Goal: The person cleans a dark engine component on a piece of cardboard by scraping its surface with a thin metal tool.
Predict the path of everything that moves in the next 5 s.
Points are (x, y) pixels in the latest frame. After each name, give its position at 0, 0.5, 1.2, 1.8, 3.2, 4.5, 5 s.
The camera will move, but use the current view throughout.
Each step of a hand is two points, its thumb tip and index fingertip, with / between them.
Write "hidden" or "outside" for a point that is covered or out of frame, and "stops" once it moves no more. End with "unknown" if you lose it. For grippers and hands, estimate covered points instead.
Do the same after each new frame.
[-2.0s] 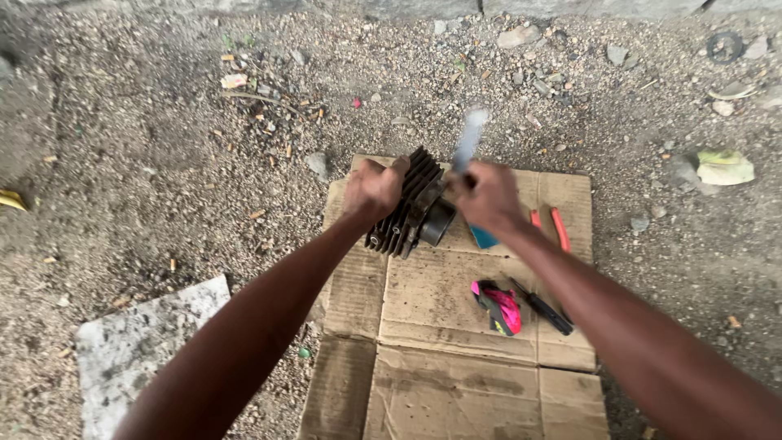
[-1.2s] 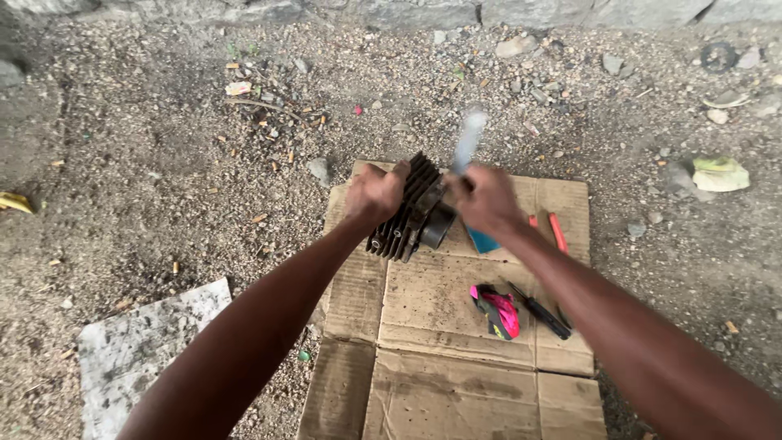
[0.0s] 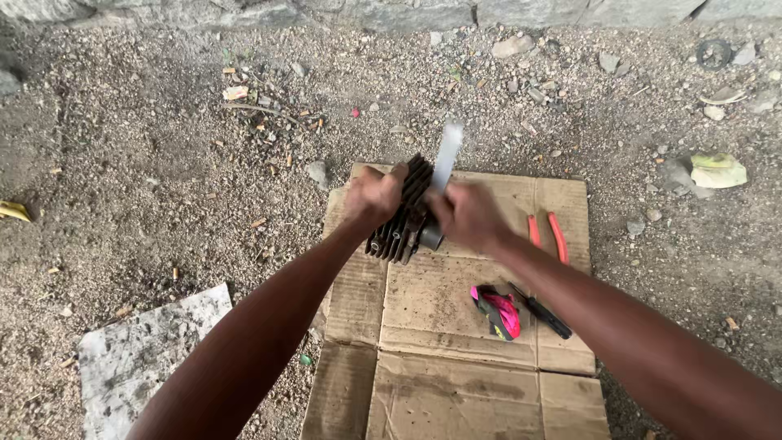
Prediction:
thin flat metal blade: (447, 160) (456, 154) (497, 140) (465, 247) stops
blue-backed sandpaper piece: (484, 238) (484, 238) (484, 238) (479, 229) (445, 205) (442, 205) (457, 192)
left hand: (392, 195)/(390, 184) (392, 194)/(391, 190) (410, 175)/(400, 179) (401, 183)/(400, 189) (402, 168)/(388, 194) (399, 173)/(398, 173) (404, 165)/(395, 197)
right hand: (430, 195)/(431, 205) (426, 198)/(425, 206) (478, 181)/(493, 197) (477, 243)/(488, 215) (429, 211)/(441, 204) (427, 209)/(437, 197) (440, 202)/(443, 201)

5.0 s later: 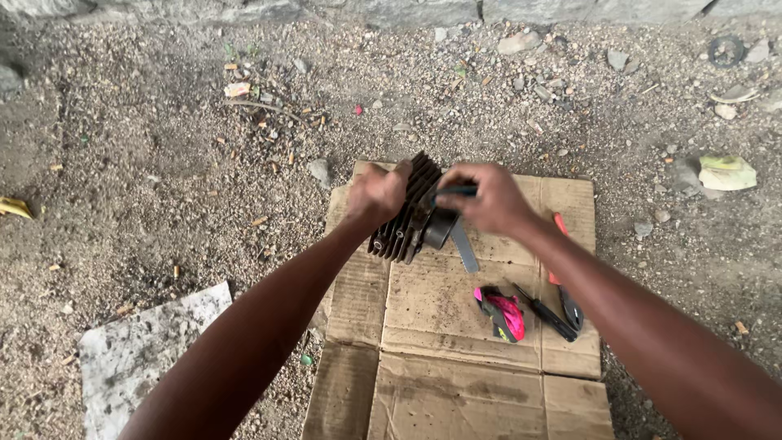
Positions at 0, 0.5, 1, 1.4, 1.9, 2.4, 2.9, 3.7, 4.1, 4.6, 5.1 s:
blue-backed sandpaper piece: (457, 192) (448, 191) (446, 196) (450, 191) (453, 187) (448, 190) (442, 195) (441, 195) (439, 197) (437, 200) (450, 188)
left hand: (404, 164)/(396, 196) (403, 170)/(395, 200) (404, 169)/(397, 198) (407, 171)/(404, 194) (407, 169)/(395, 195) (401, 174)/(400, 198) (405, 165)/(397, 196) (402, 163)/(399, 191) (403, 172)/(404, 166) stops
right hand: (440, 201)/(444, 199) (459, 185)/(438, 184) (438, 201)/(441, 196) (436, 199)/(436, 199) (463, 190)/(448, 189) (464, 185)/(445, 185) (447, 188)/(436, 188) (461, 192)/(439, 188) (451, 198)/(430, 201) (444, 193)/(431, 194) (436, 187)/(437, 188)

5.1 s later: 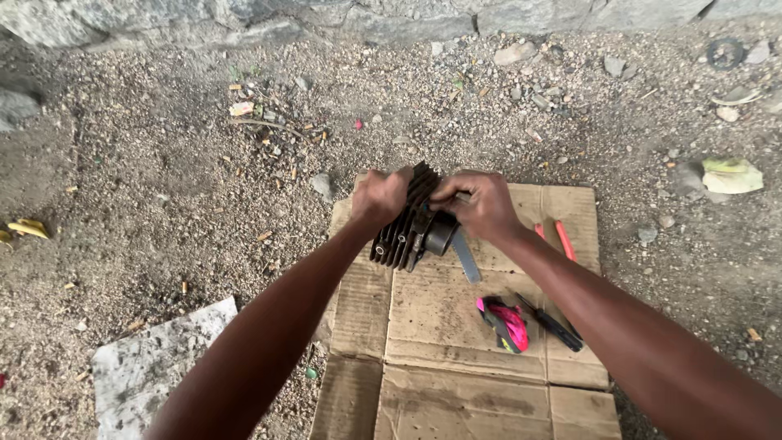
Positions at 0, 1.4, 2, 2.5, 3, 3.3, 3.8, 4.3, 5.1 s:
left hand: (393, 185)/(402, 184) (396, 192)/(398, 201) (399, 187)/(396, 204) (397, 191)/(394, 203) (401, 190)/(402, 198) (399, 184)/(400, 199) (403, 181)/(397, 214) (400, 180)/(392, 213) (401, 181)/(399, 211)
right hand: (436, 200)/(436, 200) (462, 200)/(451, 199) (456, 205)/(449, 207) (450, 203)/(446, 201) (446, 209)/(442, 185) (445, 207)/(440, 202) (447, 214)/(453, 201) (465, 215)/(450, 209) (482, 196)/(466, 193)

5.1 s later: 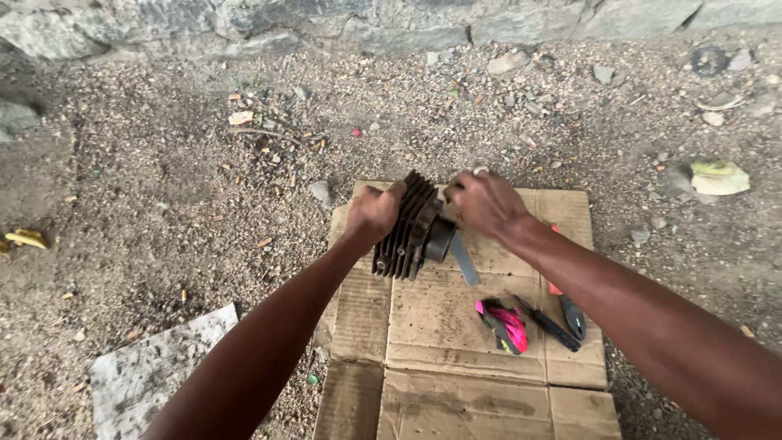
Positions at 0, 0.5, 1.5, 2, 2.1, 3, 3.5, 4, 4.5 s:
blue-backed sandpaper piece: hidden hidden (451, 197) (444, 195) (447, 198) (471, 219) (485, 233) stops
pink and black rag: (502, 326) (502, 326) (502, 326) (502, 326) (502, 326) (502, 326) (502, 330) (424, 234) (432, 223)
left hand: (397, 184)/(395, 214) (390, 196)/(394, 196) (390, 189)/(393, 205) (393, 192)/(393, 212) (391, 188)/(390, 211) (390, 191)/(391, 206) (393, 190)/(392, 214) (391, 193)/(393, 216) (388, 206)/(396, 198)
right hand: (476, 197)/(460, 195) (467, 195)/(449, 201) (468, 196)/(447, 195) (448, 197)/(439, 193) (457, 213)/(433, 216) (448, 213)/(424, 219) (479, 316)/(472, 287) (433, 231)/(420, 225) (424, 226)/(427, 223)

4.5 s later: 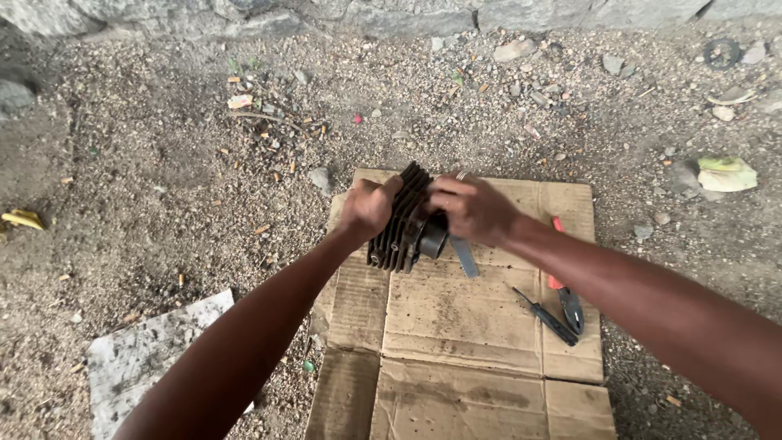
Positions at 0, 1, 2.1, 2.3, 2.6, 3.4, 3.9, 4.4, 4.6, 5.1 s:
dark finned engine cylinder: (407, 220) (406, 218) (401, 219) (403, 215) (404, 215) (415, 216) (411, 211) (413, 230) (414, 230) (393, 238)
thin flat metal blade: (464, 255) (464, 255) (464, 255) (464, 255) (464, 255) (464, 255) (464, 255) (464, 255) (456, 256) (439, 251)
pink and black rag: (434, 209) (440, 202) (423, 213) (436, 198) (430, 194) (470, 207) (495, 292) stops
left hand: (389, 191)/(398, 183) (397, 182)/(398, 195) (397, 171)/(397, 201) (394, 173)/(396, 199) (393, 178)/(395, 203) (403, 178)/(402, 203) (398, 168)/(397, 192) (424, 174)/(414, 203) (427, 170)/(416, 197) (399, 179)/(382, 212)
right hand: (425, 212)/(428, 209) (433, 204)/(428, 199) (420, 219)/(423, 207) (431, 191)/(424, 184) (440, 213)/(430, 202) (476, 196)/(462, 189) (483, 222)/(498, 202) (482, 238)/(489, 195) (466, 251)/(473, 234) (466, 254)/(471, 239)

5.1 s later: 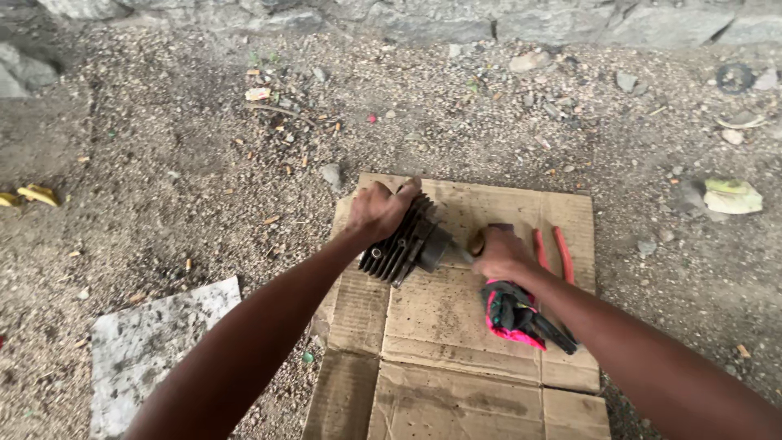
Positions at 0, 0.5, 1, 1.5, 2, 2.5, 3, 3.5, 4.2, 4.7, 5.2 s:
thin flat metal blade: (462, 253) (461, 203) (432, 184) (420, 170) (441, 177) (432, 176) (467, 150) (462, 159) (448, 177) (478, 159) (479, 156)
left hand: (416, 183)/(396, 215) (391, 192)/(379, 226) (397, 190)/(378, 216) (398, 190)/(390, 216) (402, 185)/(389, 204) (403, 181)/(386, 193) (399, 189)/(381, 193) (397, 192)/(389, 200) (398, 189)/(379, 190) (396, 197)/(380, 193) (401, 189)/(387, 197)
right hand: (475, 263)/(481, 248) (487, 169)/(486, 170) (456, 152)/(452, 150) (438, 196)/(436, 191) (440, 190)/(441, 195) (432, 196)/(436, 202) (455, 169)/(453, 173) (450, 180)/(446, 184) (430, 202)/(432, 207) (455, 172)/(461, 198) (460, 169)/(455, 182)

